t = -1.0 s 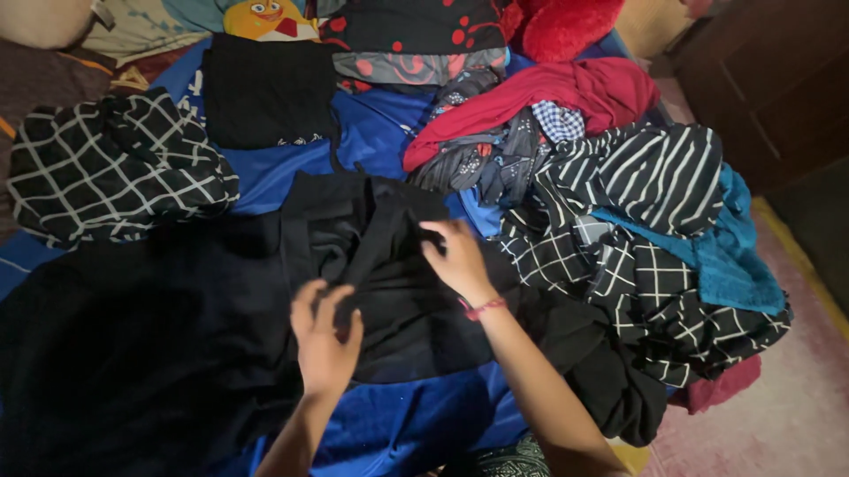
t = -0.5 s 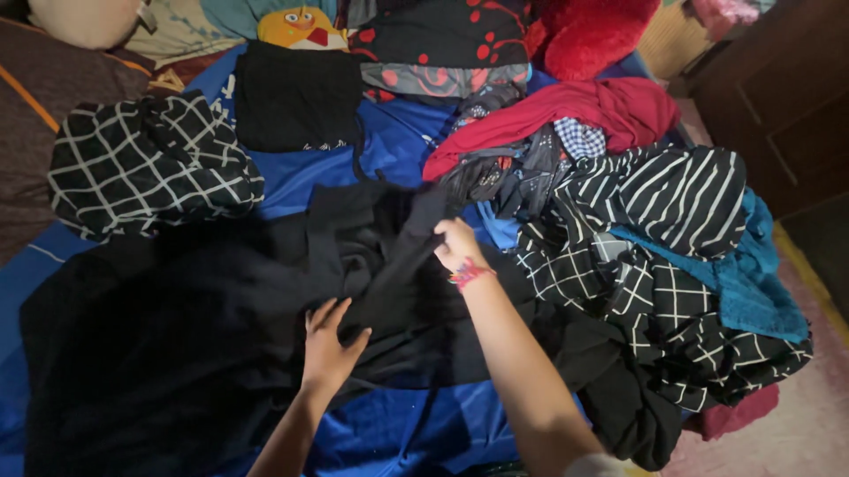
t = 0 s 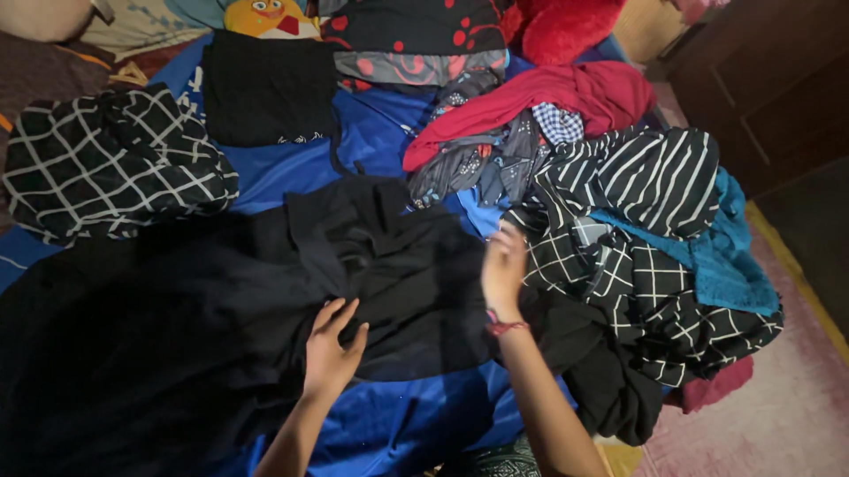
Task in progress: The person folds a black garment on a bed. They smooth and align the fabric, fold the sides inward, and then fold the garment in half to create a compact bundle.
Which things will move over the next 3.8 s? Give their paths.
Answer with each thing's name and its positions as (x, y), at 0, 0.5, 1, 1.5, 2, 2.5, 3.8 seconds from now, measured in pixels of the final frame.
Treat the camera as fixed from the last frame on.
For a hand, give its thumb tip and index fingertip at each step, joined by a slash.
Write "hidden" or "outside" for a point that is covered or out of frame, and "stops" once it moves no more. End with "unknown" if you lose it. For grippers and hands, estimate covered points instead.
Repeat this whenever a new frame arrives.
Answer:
long black garment: (259, 325) (256, 330) (270, 322) (274, 322) (282, 308) (272, 323) (321, 317)
left hand: (362, 327)/(355, 302) (360, 332)/(363, 313) (382, 337)/(386, 321) (402, 344)/(403, 324) (426, 352)/(424, 325) (354, 329)/(357, 305) (186, 440)/(164, 447)
right hand: (496, 243)/(498, 227) (367, 262)/(373, 240) (497, 255)/(467, 246) (392, 258)/(410, 227) (509, 251)/(535, 233) (350, 285)/(336, 273) (172, 212)/(158, 202)

